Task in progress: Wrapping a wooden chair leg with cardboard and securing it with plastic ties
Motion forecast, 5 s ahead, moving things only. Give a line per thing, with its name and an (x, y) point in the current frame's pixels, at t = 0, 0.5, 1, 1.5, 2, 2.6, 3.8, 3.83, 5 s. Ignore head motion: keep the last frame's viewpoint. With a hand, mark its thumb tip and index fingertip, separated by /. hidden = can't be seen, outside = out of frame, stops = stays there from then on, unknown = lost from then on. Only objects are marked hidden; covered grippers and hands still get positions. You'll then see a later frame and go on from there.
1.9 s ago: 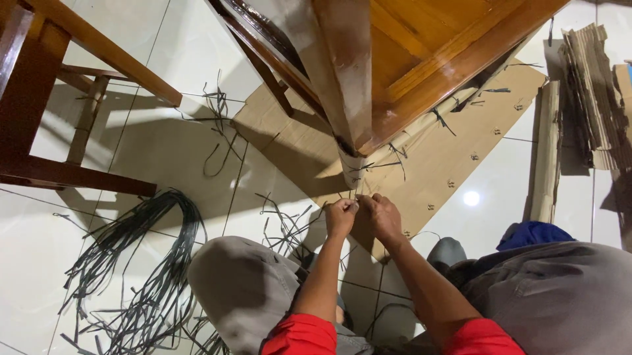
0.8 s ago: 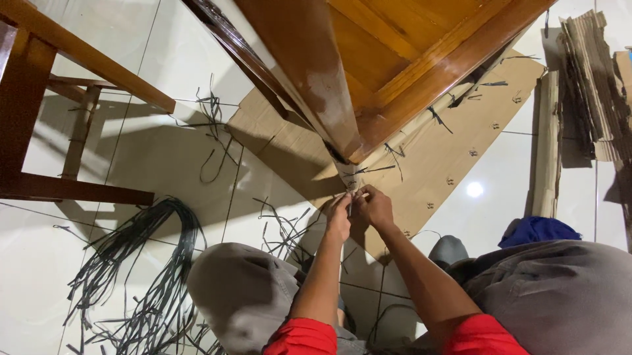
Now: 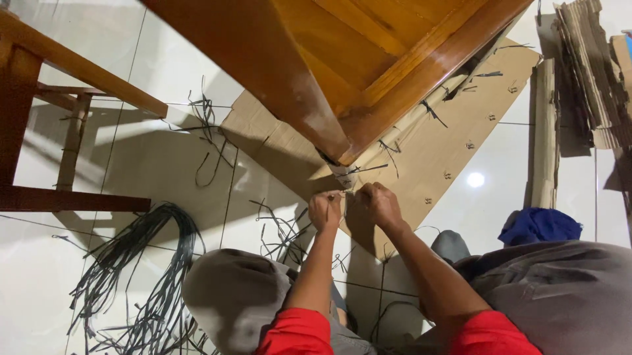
black plastic tie: (348, 192) (345, 191) (345, 192) (352, 206) (351, 198) (351, 200) (351, 192) (351, 192) (353, 197)
left hand: (337, 196)/(339, 193) (325, 199)/(325, 204) (325, 196)/(325, 202) (354, 210)/(354, 208) (352, 207)/(353, 206) (351, 209)/(352, 208) (348, 193)/(342, 195) (348, 193)/(343, 194) (349, 202)/(347, 199)
right hand: (363, 198)/(360, 192) (364, 194)/(365, 192) (371, 193)/(371, 191) (357, 216)/(358, 218) (356, 202)/(356, 198) (360, 206)/(359, 202) (356, 198)/(357, 193) (356, 198)/(357, 193) (355, 204)/(354, 201)

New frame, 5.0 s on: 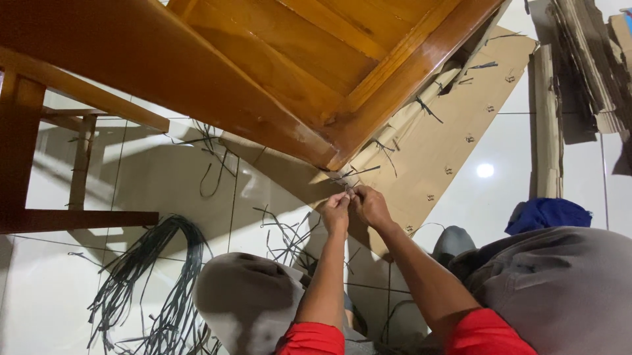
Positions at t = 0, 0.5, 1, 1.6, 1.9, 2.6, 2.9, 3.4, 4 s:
varnished wooden chair: (316, 71) (316, 71) (316, 71) (316, 71) (316, 71) (316, 71) (316, 71) (313, 42) (308, 14)
left hand: (348, 196)/(346, 193) (336, 193)/(337, 198) (340, 192)/(338, 200) (337, 200)/(338, 196) (333, 195)/(334, 194) (251, 118)/(248, 117) (231, 126)/(233, 126) (212, 97)/(207, 93) (168, 44)/(154, 48)
right hand: (353, 197)/(352, 195) (357, 200)/(361, 196) (359, 203)/(360, 203) (377, 218)/(377, 217) (381, 219)/(382, 217) (378, 180)/(376, 180) (377, 150)/(375, 147) (280, 170)/(300, 104) (287, 157)/(302, 117)

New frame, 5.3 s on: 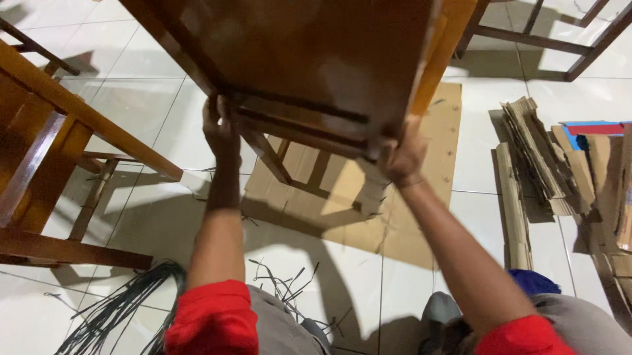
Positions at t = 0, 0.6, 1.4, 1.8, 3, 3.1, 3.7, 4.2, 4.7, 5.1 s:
varnished wooden chair: (321, 84) (356, 66) (365, 74) (348, 88) (359, 95) (358, 94) (358, 99) (350, 91) stops
flat cardboard sheet: (354, 173) (369, 174) (354, 174) (375, 185) (367, 188) (363, 188) (349, 183) stops
curled corrugated cardboard strip: (513, 207) (513, 207) (513, 207) (513, 207) (513, 207) (513, 207) (513, 207) (499, 193) (487, 197) (463, 187)
left hand: (223, 98)/(218, 93) (261, 126)/(252, 120) (276, 143)/(281, 142) (332, 177)/(333, 187) (363, 203)/(372, 169) (371, 202)/(383, 170) (394, 200)/(408, 185) (379, 214)/(386, 209) (379, 223)/(386, 219) (380, 226)/(386, 223)
right hand: (386, 144)/(393, 119) (472, 82)/(468, 82) (443, 109)/(477, 72) (467, 97)/(497, 67) (379, 197)/(415, 154) (378, 196)/(421, 151) (416, 192)/(430, 159) (481, 247)/(501, 244) (482, 250)/(482, 253) (455, 235)/(457, 231)

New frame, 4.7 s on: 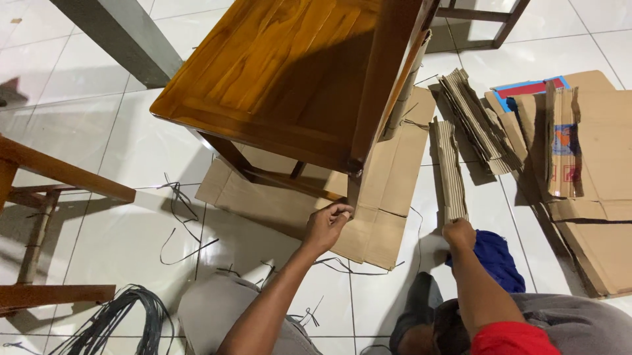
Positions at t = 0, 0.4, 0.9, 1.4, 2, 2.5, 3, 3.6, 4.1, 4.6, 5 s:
curled corrugated cardboard strip: (449, 173) (423, 168) (423, 199) (365, 226) (349, 207) (345, 200) (347, 195) (346, 196) (349, 199) (347, 201) (346, 206)
left hand: (345, 217)/(351, 212) (347, 220)/(353, 215) (359, 228)/(352, 205) (369, 248)/(355, 239) (346, 218)/(343, 205) (343, 207)/(338, 195) (351, 201)/(344, 189) (347, 205)/(343, 185) (342, 214)/(339, 191) (338, 217)/(335, 191) (329, 224)/(322, 202)
right hand: (451, 224)/(452, 226) (423, 214)/(424, 210) (378, 258)/(374, 256) (363, 265)/(360, 270) (367, 238)/(371, 233) (361, 205)/(377, 187) (352, 202)/(367, 177) (352, 203)/(365, 177) (349, 208)/(372, 181) (342, 212)/(376, 184) (346, 237)/(379, 213)

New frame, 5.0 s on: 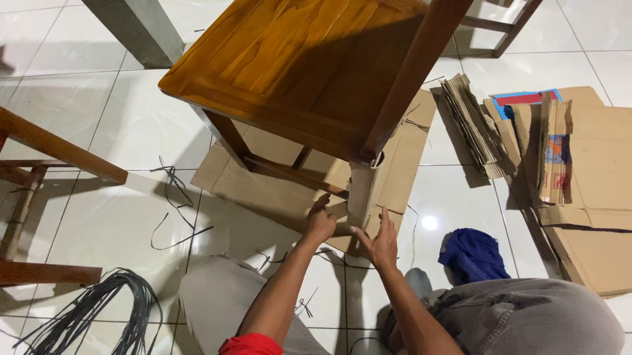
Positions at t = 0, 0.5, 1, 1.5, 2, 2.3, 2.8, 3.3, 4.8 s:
black plastic tie: (350, 265) (350, 265) (350, 265) (298, 244) (266, 256) (258, 287) (284, 308) (328, 302) (380, 264)
left hand: (334, 215)/(328, 194) (322, 238)/(318, 225) (307, 258)/(303, 247) (282, 271)/(278, 262) (284, 262)/(281, 254) (281, 243)/(287, 246) (297, 237)/(302, 235) (324, 237)/(326, 236) (345, 218)/(338, 216)
right hand: (352, 228)/(385, 206) (345, 258)/(355, 261) (315, 259)/(319, 262) (321, 255)/(323, 246) (309, 248)/(305, 245) (299, 244)/(295, 245) (313, 246)/(311, 247) (330, 248)/(328, 250) (368, 235)/(368, 243)

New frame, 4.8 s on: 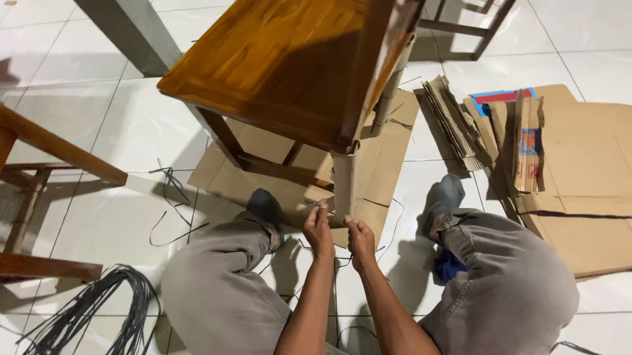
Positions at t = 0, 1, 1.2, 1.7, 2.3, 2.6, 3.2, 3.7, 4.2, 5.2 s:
curled corrugated cardboard strip: (343, 185) (332, 169) (332, 166) (332, 167) (334, 173) (326, 171) (324, 174) (327, 174) (329, 172) (333, 168)
black plastic tie: (338, 219) (355, 175) (359, 159) (347, 157) (340, 173) (331, 169) (322, 170) (319, 172) (325, 185) (332, 178)
left hand: (325, 202)/(320, 202) (358, 174)/(334, 161) (354, 168)/(344, 166) (350, 175)/(345, 168) (327, 172)/(337, 169) (321, 176)/(328, 172) (315, 166)/(316, 167) (305, 174)/(310, 174) (330, 193)/(335, 188) (333, 178)/(337, 185)
right hand: (347, 218)/(348, 226) (362, 176)/(364, 167) (372, 154)/(371, 150) (350, 157)/(351, 146) (333, 176)/(341, 150) (332, 176)/(341, 153) (328, 174)/(341, 154) (330, 170)/(344, 155) (333, 178)/(344, 159) (337, 183)/(334, 181)

